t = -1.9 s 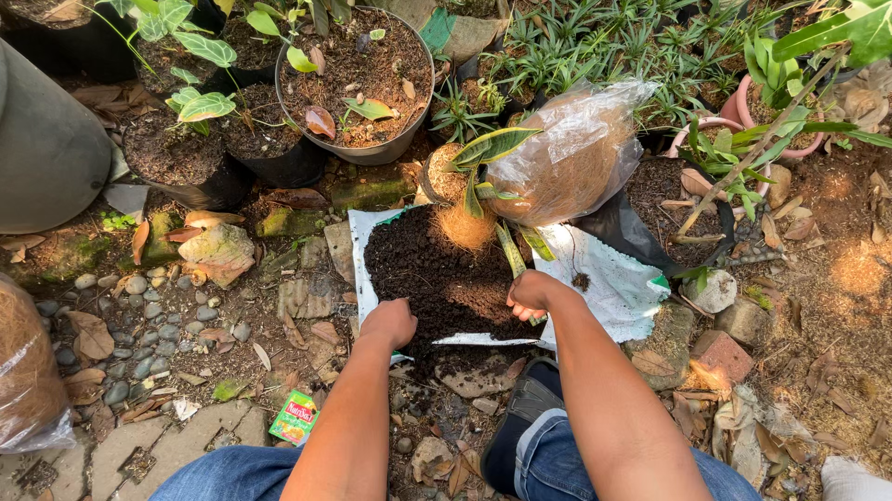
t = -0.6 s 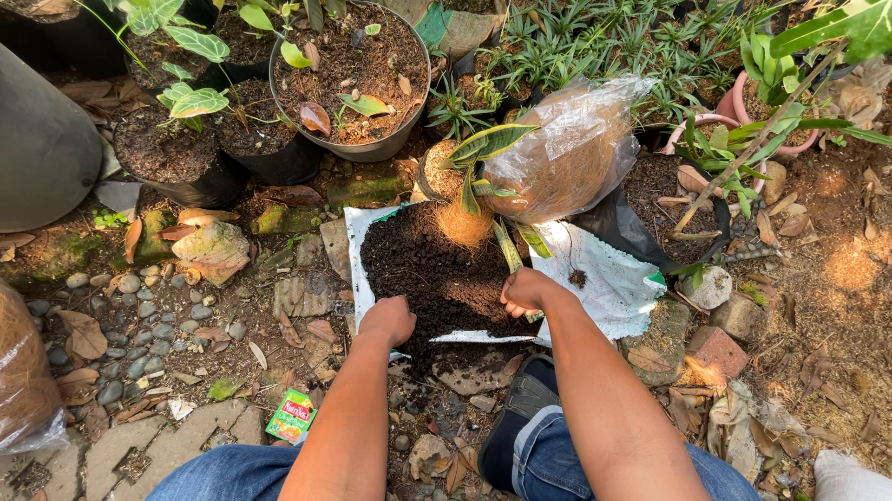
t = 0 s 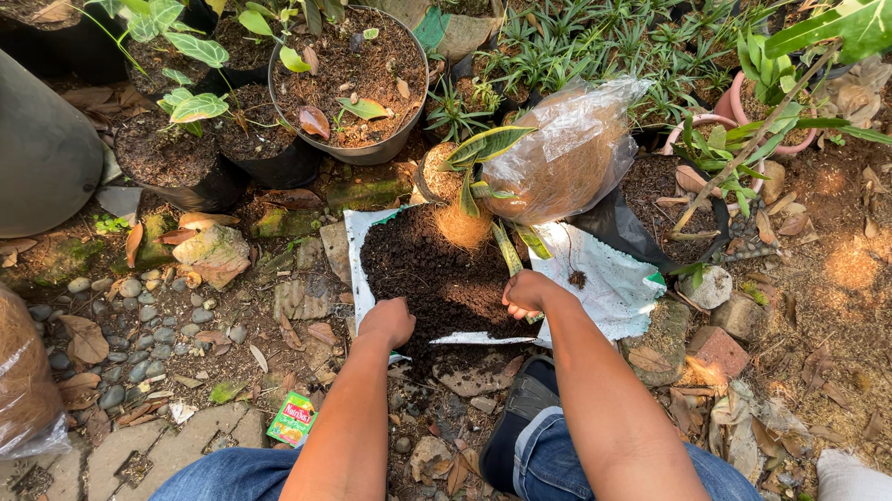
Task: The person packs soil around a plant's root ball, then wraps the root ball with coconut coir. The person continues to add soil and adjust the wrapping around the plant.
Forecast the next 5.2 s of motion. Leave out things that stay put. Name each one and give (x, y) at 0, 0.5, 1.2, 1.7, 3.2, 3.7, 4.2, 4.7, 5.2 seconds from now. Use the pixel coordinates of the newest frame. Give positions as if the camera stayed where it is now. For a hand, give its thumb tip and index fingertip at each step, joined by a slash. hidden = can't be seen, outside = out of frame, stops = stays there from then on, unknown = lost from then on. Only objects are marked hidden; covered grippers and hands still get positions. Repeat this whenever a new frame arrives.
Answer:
ball of dark soil: hidden hidden hidden hidden (429, 279) (420, 293) (419, 303) (428, 299) (422, 285)
left hand: (408, 318)/(402, 316) (415, 317)/(409, 316) (429, 301)/(428, 303) (440, 288)/(444, 291) (415, 265)/(449, 259) (413, 262)/(445, 260) (413, 273)/(442, 272) (421, 270)/(443, 275) (415, 261)/(443, 253)
right hand: (513, 296)/(507, 302) (501, 285)/(492, 264) (476, 293)/(484, 258) (479, 282)/(482, 257) (412, 328)/(414, 285) (433, 303)/(441, 276) (486, 294)/(485, 271) (449, 287)/(444, 269) (415, 317)/(425, 277)

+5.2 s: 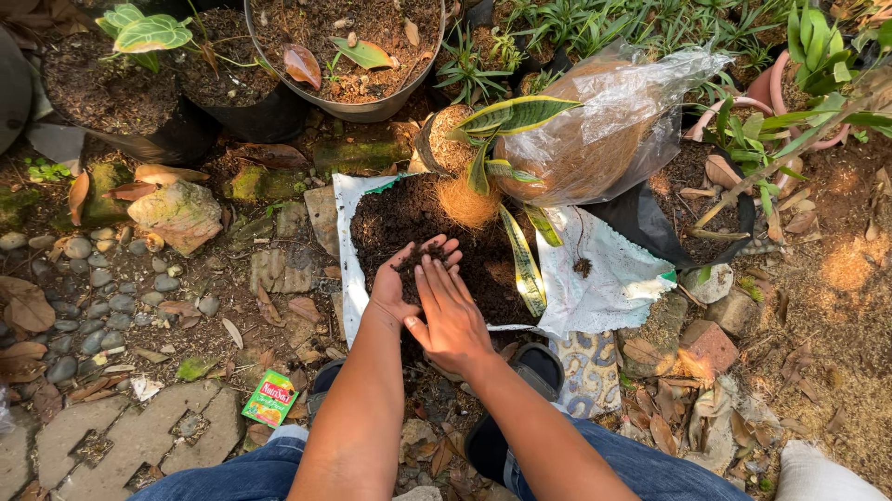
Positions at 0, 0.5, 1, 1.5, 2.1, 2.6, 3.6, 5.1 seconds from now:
ball of dark soil: (417, 273) (419, 265) (423, 261) (419, 255) (411, 257) (404, 261) (397, 252) (423, 243)
left hand: (409, 243)/(441, 237) (403, 240)/(442, 237) (414, 225)/(460, 223) (415, 222)/(459, 220) (400, 222)/(439, 218) (391, 226)/(431, 223) (385, 219)/(421, 206) (408, 214)/(451, 211)
right hand: (408, 311)/(421, 265) (400, 329)/(402, 279) (429, 298)/(432, 260) (424, 288)/(427, 249) (484, 298)/(497, 272) (451, 278)/(468, 247) (406, 271)/(401, 237) (388, 298)/(407, 243)

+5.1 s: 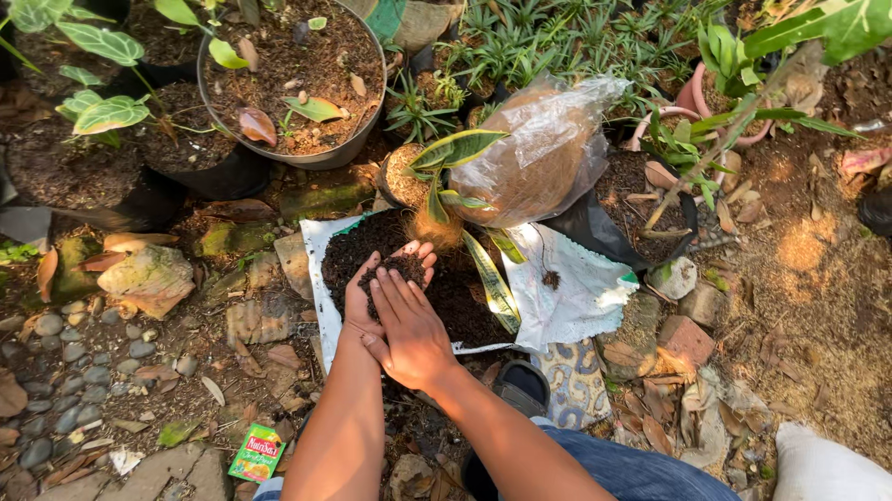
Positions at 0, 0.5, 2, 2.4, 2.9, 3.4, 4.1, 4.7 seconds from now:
snake plant leaf cutting: (506, 245) (506, 245) (544, 254) (434, 255) (364, 255) (364, 254) (357, 245) (347, 241)
ball of dark soil: (393, 278) (382, 286) (386, 308) (386, 300) (383, 305) (388, 296) (389, 287) (387, 287)
left hand: (376, 253)/(417, 245) (371, 258)/(407, 251) (372, 275)/(407, 264) (369, 266)/(406, 257) (367, 262)/(407, 253) (372, 254)/(414, 249) (365, 251)/(405, 259) (382, 254)/(401, 263)
right hand: (364, 335)/(376, 280) (372, 330)/(379, 285) (590, 238)/(585, 249) (484, 278)/(475, 270) (405, 298)/(400, 287) (401, 299)/(395, 285) (382, 326)/(389, 288) (379, 322)/(388, 290)

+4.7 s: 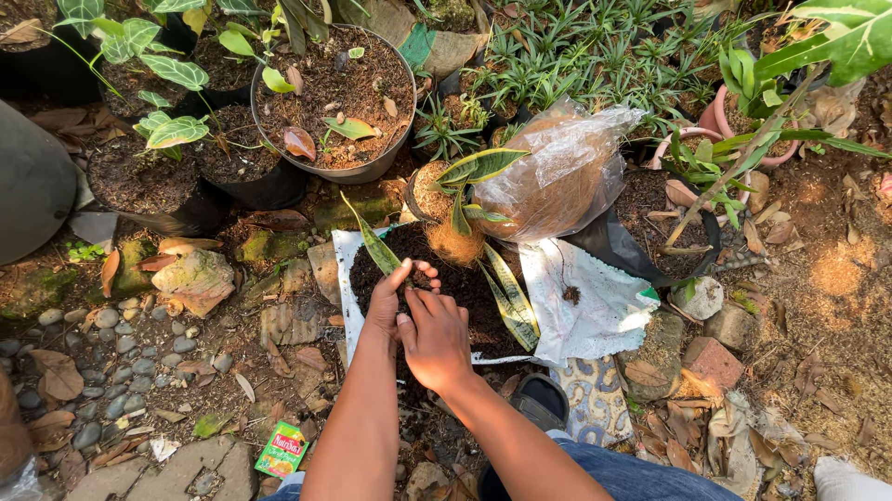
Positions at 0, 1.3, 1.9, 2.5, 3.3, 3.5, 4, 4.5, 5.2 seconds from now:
snake plant leaf cutting: (375, 245) (373, 258) (376, 267) (388, 273) (380, 258) (382, 258) (393, 258) (384, 256) (381, 238)
ball of dark soil: (411, 288) (397, 295) (393, 298) (408, 308) (406, 295) (406, 297) (412, 294) (407, 288) (410, 279)
left hand: (407, 257)/(424, 267) (347, 256)/(412, 265) (368, 251)/(409, 266) (401, 269)/(426, 271) (405, 268)/(415, 257) (407, 268)/(417, 258) (418, 269)/(425, 259) (403, 259)/(417, 259) (387, 247)/(424, 247)
right hand: (402, 320)/(412, 291) (416, 319)/(431, 277) (442, 311)/(439, 288) (423, 304)/(410, 279) (414, 314)/(405, 290) (434, 313)/(438, 289) (445, 327)/(449, 289) (456, 308)/(458, 292) (418, 273)/(418, 259)

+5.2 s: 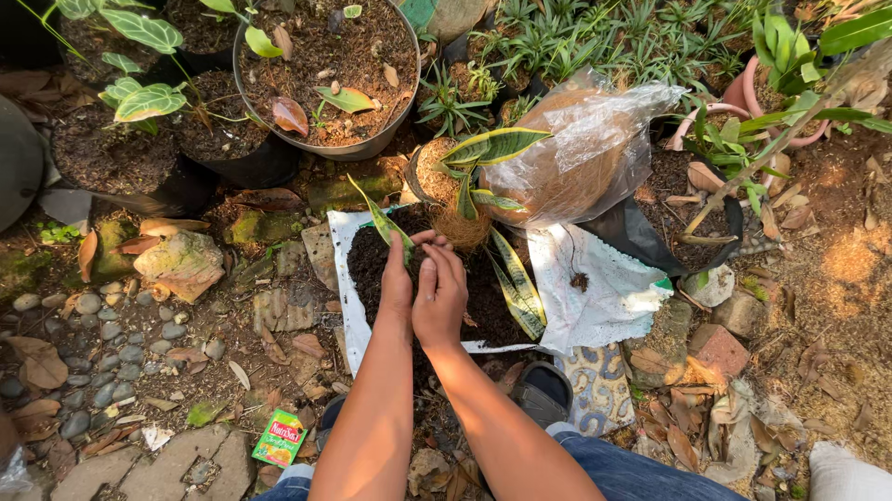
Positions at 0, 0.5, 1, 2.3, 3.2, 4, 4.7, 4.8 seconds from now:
snake plant leaf cutting: (385, 224) (393, 210) (394, 215) (382, 212) (431, 206) (437, 206) (369, 217) (372, 219)
ball of dark soil: (415, 269) (419, 254) (419, 263) (420, 260) (435, 267) (445, 268) (413, 263) (417, 265)
left hand: (390, 233)/(430, 234) (402, 230)/(437, 222) (402, 236)/(439, 230) (406, 228)/(430, 229) (407, 234)/(425, 219) (433, 234)/(442, 222) (413, 230)/(419, 225) (411, 231)/(417, 227)
right hand: (425, 264)/(425, 248) (425, 257)/(430, 231) (416, 272)/(421, 237) (420, 273)/(424, 247) (459, 246)/(440, 237) (454, 243)/(433, 244) (425, 253)/(426, 226) (419, 257)/(422, 227)

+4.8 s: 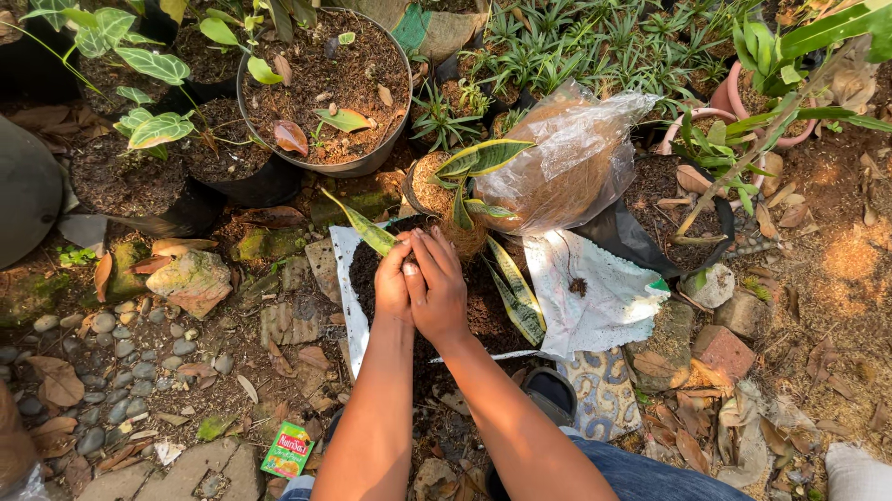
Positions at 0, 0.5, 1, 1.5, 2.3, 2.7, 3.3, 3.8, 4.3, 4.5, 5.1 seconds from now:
snake plant leaf cutting: (367, 228) (382, 217) (374, 234) (382, 221) (359, 237) (351, 241) (369, 228) (386, 215) (375, 223) (375, 218) (435, 205)
ball of dark soil: (411, 271) (421, 261) (416, 278) (416, 276) (399, 274) (399, 273) (417, 264) (427, 256) (429, 260) (428, 257) (443, 267)
left hand: (406, 239)/(412, 235) (403, 232)/(428, 231) (399, 240)/(416, 252) (405, 250)/(420, 239) (392, 242)/(399, 241) (387, 241)/(395, 240) (410, 238)/(415, 233) (414, 236)/(432, 230) (421, 240)/(424, 230) (422, 238)/(425, 227) (431, 240)/(442, 223)
right hand: (412, 262)/(414, 234) (417, 264)/(415, 234) (476, 271)/(476, 261) (429, 319)/(434, 277) (447, 282)/(444, 278) (458, 270)/(451, 268) (426, 253)/(422, 235) (438, 247)/(439, 229) (450, 246)/(455, 219) (450, 244)/(458, 216) (454, 249)/(434, 245)

